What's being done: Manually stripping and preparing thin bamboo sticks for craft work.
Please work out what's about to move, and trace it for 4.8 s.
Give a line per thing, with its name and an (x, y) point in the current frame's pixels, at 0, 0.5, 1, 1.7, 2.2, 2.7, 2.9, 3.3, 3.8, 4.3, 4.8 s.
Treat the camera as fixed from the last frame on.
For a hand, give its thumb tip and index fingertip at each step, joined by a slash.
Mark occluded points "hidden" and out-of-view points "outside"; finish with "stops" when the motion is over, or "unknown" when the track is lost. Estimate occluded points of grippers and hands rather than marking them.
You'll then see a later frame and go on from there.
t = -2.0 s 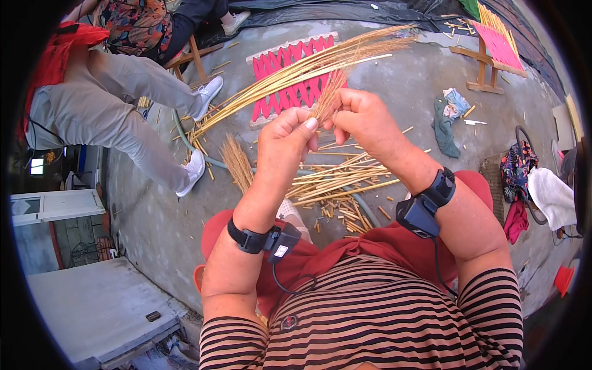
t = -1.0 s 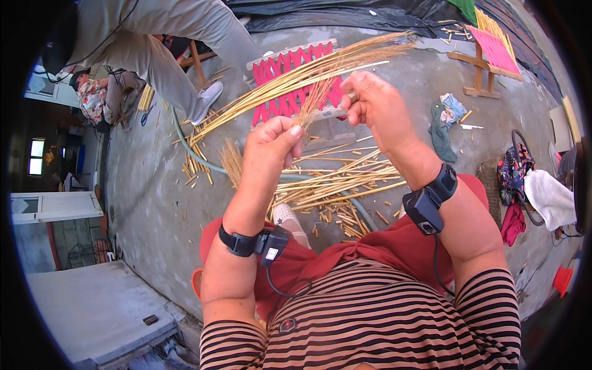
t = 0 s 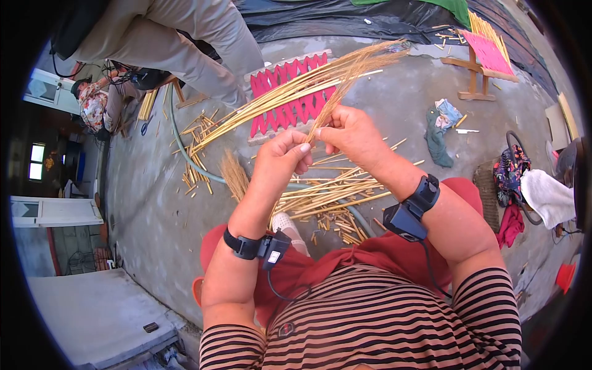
thin straw stalk with feathery tuft: (310, 136) (308, 137) (300, 146) (314, 129) (313, 130) (320, 126) stops
left hand: (306, 146)/(311, 145) (302, 146)/(307, 145) (292, 155)/(298, 152) (310, 131)/(311, 132) (310, 134)/(310, 132) (314, 129)/(316, 124) (317, 127)/(319, 125) (319, 130)/(320, 128) stops
right hand: (315, 131)/(317, 130) (336, 110)/(332, 108) (338, 94)/(337, 98) (324, 124)/(322, 124) (328, 110)/(329, 88) (329, 120)/(327, 118) (328, 121)/(326, 118) (327, 124)/(326, 121) stops

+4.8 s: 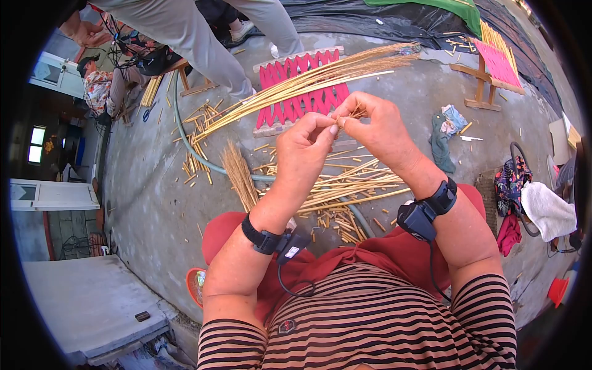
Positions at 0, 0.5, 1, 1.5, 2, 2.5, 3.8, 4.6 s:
thin straw stalk with feathery tuft: (337, 122) (339, 121) (326, 120) (316, 123) (342, 115) (314, 148) (233, 227) hidden
left hand: (335, 128)/(336, 126) (335, 128)/(337, 129) (318, 118)/(320, 117) (310, 116)/(311, 114) (335, 110)/(337, 107) (297, 152)/(306, 147) (235, 235)/(232, 226) (223, 123)/(225, 114)
right hand: (344, 120)/(344, 118) (348, 119)/(353, 115) (349, 140)/(349, 132) (321, 167)/(323, 169) (361, 104)/(353, 97) (375, 79)/(369, 81) (354, 140)/(351, 139) (350, 177)/(349, 164)

